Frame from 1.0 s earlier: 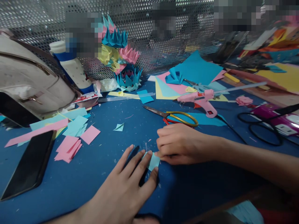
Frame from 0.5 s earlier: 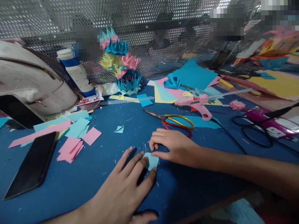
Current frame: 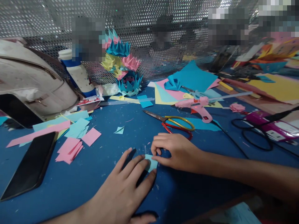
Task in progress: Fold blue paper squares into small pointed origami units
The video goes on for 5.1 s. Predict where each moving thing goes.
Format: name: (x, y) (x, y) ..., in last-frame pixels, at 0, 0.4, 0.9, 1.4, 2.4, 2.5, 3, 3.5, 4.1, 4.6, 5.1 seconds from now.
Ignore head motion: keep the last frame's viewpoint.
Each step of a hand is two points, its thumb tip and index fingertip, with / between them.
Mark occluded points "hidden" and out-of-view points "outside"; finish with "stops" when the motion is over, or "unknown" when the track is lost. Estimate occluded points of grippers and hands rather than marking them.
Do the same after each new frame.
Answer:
light blue paper square: (151, 163) (152, 164) (152, 163) (154, 163) (147, 162) stops
left hand: (158, 216)/(157, 171) (159, 215)/(157, 168) (157, 219)/(156, 169) (150, 175)/(156, 171) (141, 152)/(140, 155) (142, 151)/(142, 153) (145, 149)/(146, 152) (144, 153)/(145, 153) (143, 148)/(143, 150) (145, 149)/(146, 151) (142, 153)/(146, 155)
right hand: (156, 155)/(157, 156) (151, 155)/(156, 158) (161, 160)/(161, 162) (156, 161)/(161, 159) (157, 167)/(152, 165) (158, 167)/(152, 166) (157, 166)/(152, 166) (156, 165)/(153, 164) (157, 161)/(149, 159) stops

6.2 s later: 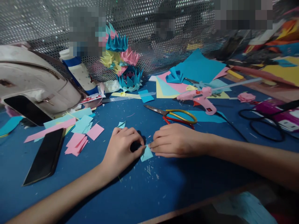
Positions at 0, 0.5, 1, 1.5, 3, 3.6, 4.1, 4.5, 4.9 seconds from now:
left hand: (144, 143)/(142, 146) (144, 144)/(141, 150) (143, 151)/(145, 152) (142, 145)/(142, 147) (144, 144)/(143, 148) (142, 147)/(145, 149) (143, 153)/(144, 153) (135, 152)/(138, 153) (145, 150)/(142, 147)
right hand: (157, 154)/(152, 152) (156, 155)/(153, 152) (156, 154)/(152, 152) (154, 155)/(155, 152) (150, 145)/(152, 146) (154, 144)/(150, 147) (152, 152)/(155, 149) (158, 149)/(165, 149) (149, 146)/(151, 146)

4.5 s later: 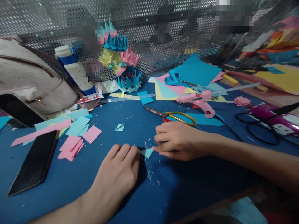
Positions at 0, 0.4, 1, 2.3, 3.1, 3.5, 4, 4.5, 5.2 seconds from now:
left hand: (135, 157)/(138, 158) (145, 154)/(142, 151) (146, 150)/(144, 154) (140, 169)/(149, 156) (140, 172)/(150, 159) (140, 170)/(150, 159) (137, 166)/(148, 159) stops
right hand: (159, 153)/(166, 153) (150, 150)/(151, 149) (151, 152)/(151, 153) (154, 151)/(152, 151) (153, 154)/(156, 154) (152, 153)/(154, 154) (151, 157)/(153, 157) (153, 154)/(154, 155) (151, 152)/(151, 154)

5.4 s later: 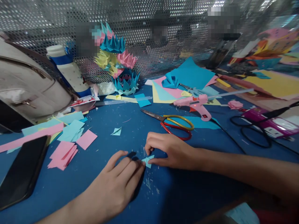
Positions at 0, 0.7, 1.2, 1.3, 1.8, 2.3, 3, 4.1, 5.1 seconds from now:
light blue paper square: (148, 161) (149, 161) (149, 160) (149, 161) (149, 160) (148, 156) (128, 135) stops
light blue paper square: hidden hidden hidden hidden hidden (70, 131) (70, 131) (75, 125) (93, 126)
left hand: (137, 177)/(146, 165) (138, 174)/(148, 163) (141, 169)/(151, 164) (145, 163)/(149, 164) (148, 160)/(146, 163) (147, 155)/(144, 158) (74, 123)/(72, 118) (81, 119)/(80, 115) (91, 119)/(88, 121)
right hand: (148, 164)/(149, 157) (156, 170)/(155, 163) (157, 170)/(158, 165) (157, 170)/(158, 166) (153, 167)/(154, 159) (152, 162)/(152, 161) (153, 148)/(147, 150) (154, 150)/(150, 154) (153, 151)/(150, 155)

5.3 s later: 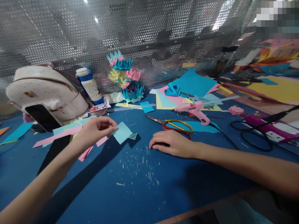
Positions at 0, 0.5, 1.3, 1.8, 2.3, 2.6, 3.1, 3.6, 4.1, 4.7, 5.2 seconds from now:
light blue paper square: (122, 133) (149, 151) (153, 155) (151, 163) (147, 163) stops
left hand: (119, 128)/(116, 130) (141, 152)/(145, 145) (148, 163)/(154, 165) (148, 184)/(152, 172) (144, 187)/(150, 175) (144, 186)/(149, 175) (143, 182)/(148, 169) (142, 183)/(149, 171) (142, 182)/(149, 172) (142, 186)/(151, 176) (141, 185)/(151, 175)
right hand: (153, 146)/(151, 150) (153, 147)/(156, 149) (160, 160)/(157, 160) (158, 165)/(159, 165) (144, 159)/(151, 158) stops

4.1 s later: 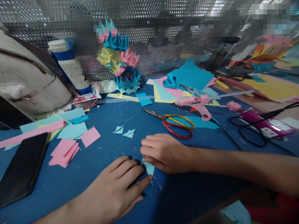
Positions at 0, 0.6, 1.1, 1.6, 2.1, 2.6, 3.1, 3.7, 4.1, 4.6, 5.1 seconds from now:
left hand: (145, 194)/(151, 178) (144, 198)/(154, 183) (143, 197)/(154, 183) (142, 197)/(154, 183) (143, 199)/(152, 178) (141, 193)/(153, 178) (136, 183)/(150, 177) (134, 179)/(151, 173) (134, 186)/(154, 179) (138, 187)/(157, 180) (138, 189)/(151, 179)
right hand: (144, 160)/(149, 158) (144, 159)/(149, 158) (144, 160)/(149, 158) (149, 150)/(152, 149) (158, 172)/(157, 163) (163, 166)/(162, 165) (155, 170)/(150, 158) (161, 172)/(158, 174) (159, 165)/(158, 166) (151, 163)/(153, 160) (153, 162)/(152, 160)

